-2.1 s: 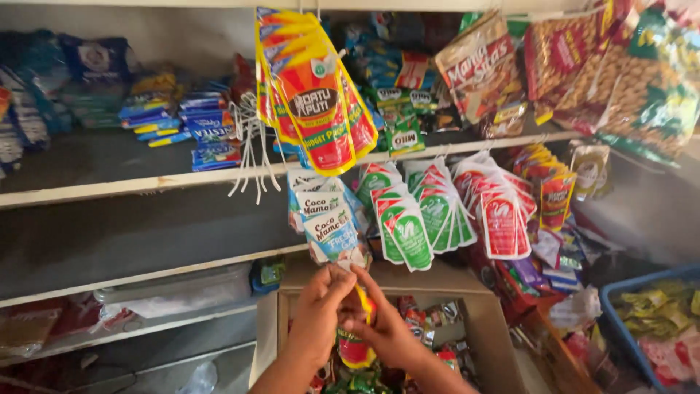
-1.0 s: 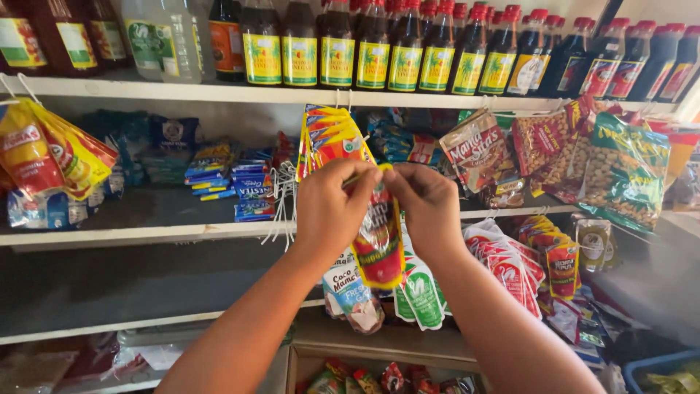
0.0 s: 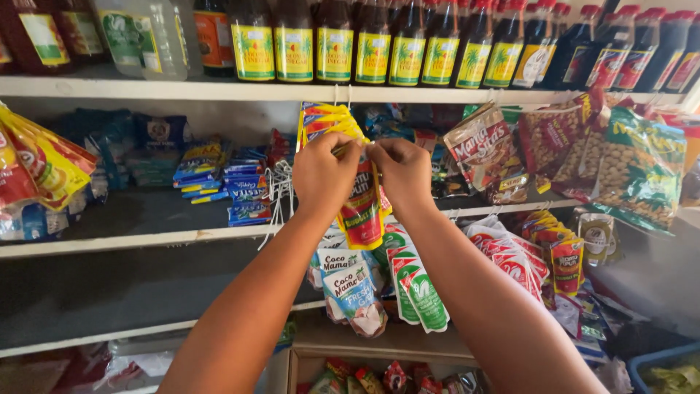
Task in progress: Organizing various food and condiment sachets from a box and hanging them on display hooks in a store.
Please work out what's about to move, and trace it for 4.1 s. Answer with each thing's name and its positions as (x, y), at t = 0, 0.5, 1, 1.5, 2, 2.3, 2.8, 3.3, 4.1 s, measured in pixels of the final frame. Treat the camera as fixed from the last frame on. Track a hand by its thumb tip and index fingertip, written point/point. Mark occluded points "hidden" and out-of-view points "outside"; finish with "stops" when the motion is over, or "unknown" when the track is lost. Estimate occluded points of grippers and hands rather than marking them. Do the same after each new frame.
red and yellow Datu Puti pouch: (361, 200) (360, 195) (355, 214) stops
red Nescafe sachet: hidden hidden hidden outside outside (436, 383) (439, 369) stops
green Tidbits pouch: hidden outside outside outside outside outside outside (392, 379) (398, 370)
left hand: (359, 141)/(352, 143) (353, 171)/(340, 150) (361, 370)/(363, 355) outside outside outside/(409, 386) outside outside outside
right hand: (371, 146)/(369, 150) (386, 177)/(388, 175) (433, 358)/(431, 354) outside outside outside outside outside outside

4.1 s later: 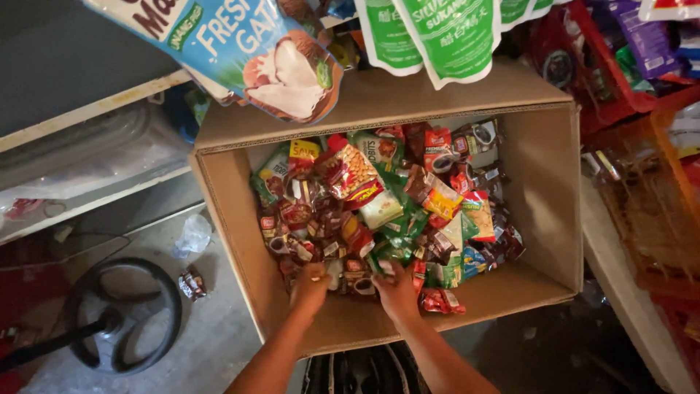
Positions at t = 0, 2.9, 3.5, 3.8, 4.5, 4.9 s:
yellow Mang Tomas sauce pouch: hidden (411, 252) (399, 313) outside outside outside
left hand: (330, 274)/(322, 265) (404, 330)/(405, 326) outside unknown
right hand: (379, 274)/(384, 261) (414, 262)/(405, 251) (433, 297)/(394, 268) (323, 345)/(311, 295) outside outside

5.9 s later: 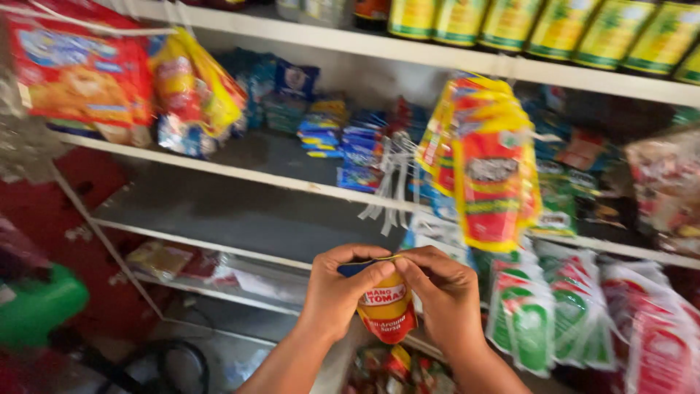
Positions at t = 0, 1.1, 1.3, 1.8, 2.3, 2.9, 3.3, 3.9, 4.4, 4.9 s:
red and yellow Datu Puti pouch: (492, 181) (492, 181) (492, 181) (492, 181) (492, 181) (492, 181) (492, 181) (492, 181) (480, 201) (462, 180)
bunch of Datu Puti pouches on a wire hook: (478, 153) (478, 153) (478, 153) (478, 153) (478, 153) (478, 153) (478, 153) (473, 168) (473, 182) (470, 172)
yellow Mang Tomas sauce pouch: (383, 301) (43, 93) (50, 93) (62, 98) (139, 102) (176, 81) (197, 86) stops
left hand: (387, 268)/(387, 257) (38, 29)/(46, 31) (44, 35)/(51, 34) (60, 46)/(61, 42) (130, 62)/(110, 47) (207, 123)/(184, 81) (289, 192)/(292, 158) (460, 113)/(447, 96) (460, 131)/(476, 117) (476, 117)/(479, 111)
right hand: (400, 267)/(396, 263) (68, 34)/(72, 32) (74, 36)/(76, 35) (73, 45)/(79, 44) (151, 58)/(154, 53) (210, 85)/(213, 83) (299, 182)/(301, 182) (514, 176)/(524, 207) (510, 127)/(511, 166) (510, 113)/(497, 143)

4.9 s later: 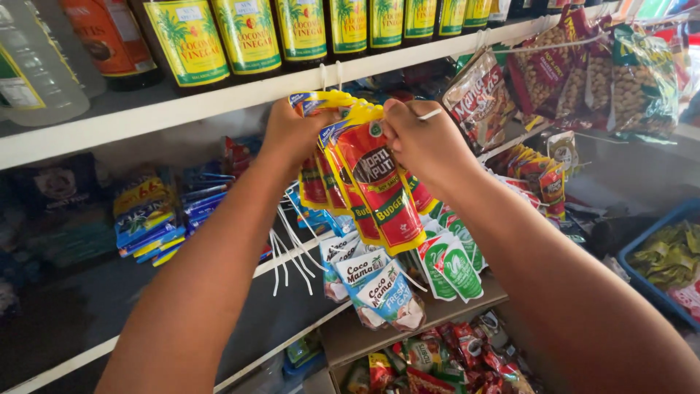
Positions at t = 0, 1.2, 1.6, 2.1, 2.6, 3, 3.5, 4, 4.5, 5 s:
red and yellow Datu Puti pouch: (380, 184) (473, 233) outside outside outside outside outside outside outside outside
bunch of Datu Puti pouches on a wire hook: (359, 166) (410, 213) (379, 356) outside outside outside outside outside outside outside
left hand: (341, 115)/(337, 109) (346, 134)/(338, 120) (312, 293)/(302, 279) (228, 372)/(220, 361) outside outside outside outside outside outside
right hand: (387, 104)/(392, 136) (457, 139)/(474, 180) (438, 322)/(456, 337) outside outside outside outside outside outside outside

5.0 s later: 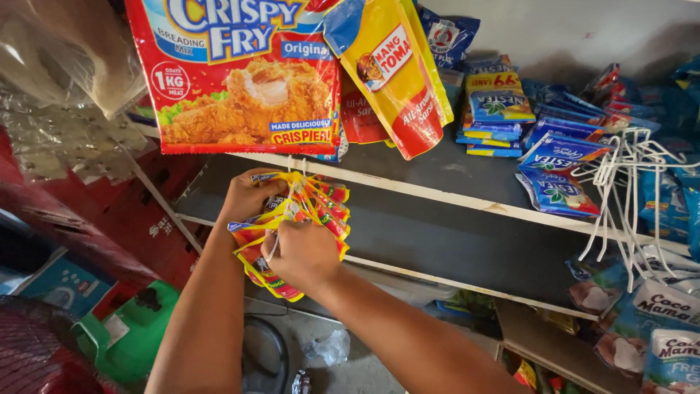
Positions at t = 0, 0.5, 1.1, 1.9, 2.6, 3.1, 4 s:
red and yellow Datu Puti pouch: (260, 265) (259, 260) (270, 277) (313, 301) hidden hidden hidden
white wire display hook: hidden hidden hidden hidden (677, 174) (699, 148) outside
left hand: (282, 183)/(282, 177) (266, 182)/(271, 171) (248, 222)/(248, 207) (515, 314)/(525, 301) (653, 191)/(663, 179) (657, 165)/(661, 159) outside
right hand: (266, 235)/(284, 245) (252, 244)/(281, 244) (264, 252)/(250, 239) (494, 288)/(478, 281) outside outside/(695, 259) outside

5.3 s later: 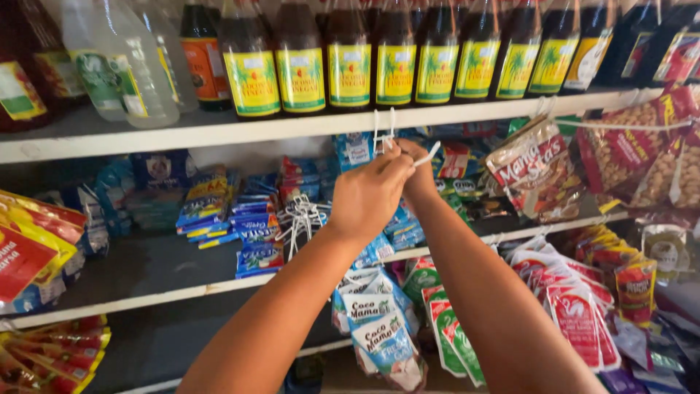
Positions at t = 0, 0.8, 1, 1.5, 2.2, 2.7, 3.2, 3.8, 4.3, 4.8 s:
left hand: (409, 172)/(407, 165) (444, 365)/(447, 357) outside outside outside outside outside outside outside outside
right hand: (389, 147)/(384, 156) (459, 361)/(448, 362) outside outside outside outside outside outside outside outside

